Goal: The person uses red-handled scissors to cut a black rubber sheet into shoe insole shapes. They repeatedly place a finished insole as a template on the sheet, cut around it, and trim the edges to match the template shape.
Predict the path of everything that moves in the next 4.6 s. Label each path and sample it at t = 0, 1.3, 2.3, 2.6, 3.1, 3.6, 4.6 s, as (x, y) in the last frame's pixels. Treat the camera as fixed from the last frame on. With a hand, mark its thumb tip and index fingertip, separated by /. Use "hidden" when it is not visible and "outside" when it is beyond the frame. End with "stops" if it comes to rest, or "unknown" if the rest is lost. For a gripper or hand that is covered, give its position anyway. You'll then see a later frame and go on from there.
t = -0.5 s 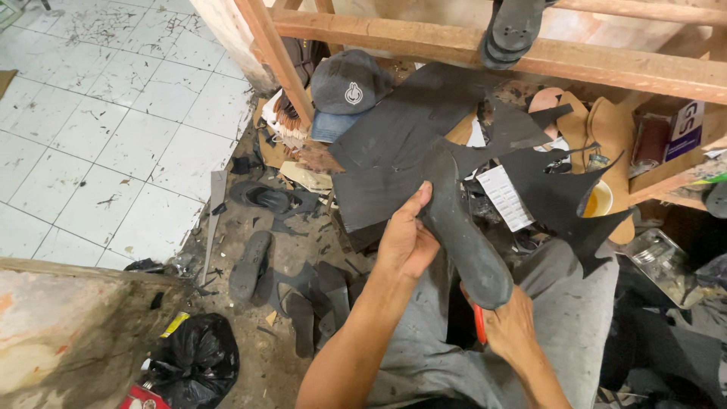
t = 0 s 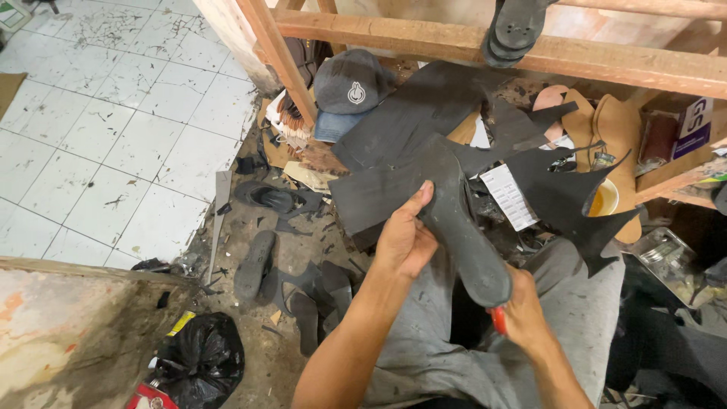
red-handled scissors: (498, 316) (498, 250) (518, 232) (538, 241) (543, 288) (512, 297) (506, 269)
dark gray insole template: (460, 227) (449, 198) (460, 212) (470, 219) (458, 217) (442, 196) (456, 193)
black rubber sheet: (373, 195) (382, 162) (410, 158) (434, 161) (492, 160) (505, 159) (545, 173)
left hand: (424, 186)/(433, 182) (443, 195)/(440, 184) (454, 202)/(450, 187) (461, 211)/(458, 181) (452, 221)/(436, 211) (457, 209)/(459, 200) (467, 219)/(470, 208)
right hand: (486, 281)/(490, 283) (491, 233)/(467, 247) (522, 222)/(491, 249) (542, 234)/(511, 260) (542, 286)/(531, 321) (512, 300)/(509, 330) (505, 270)/(483, 287)

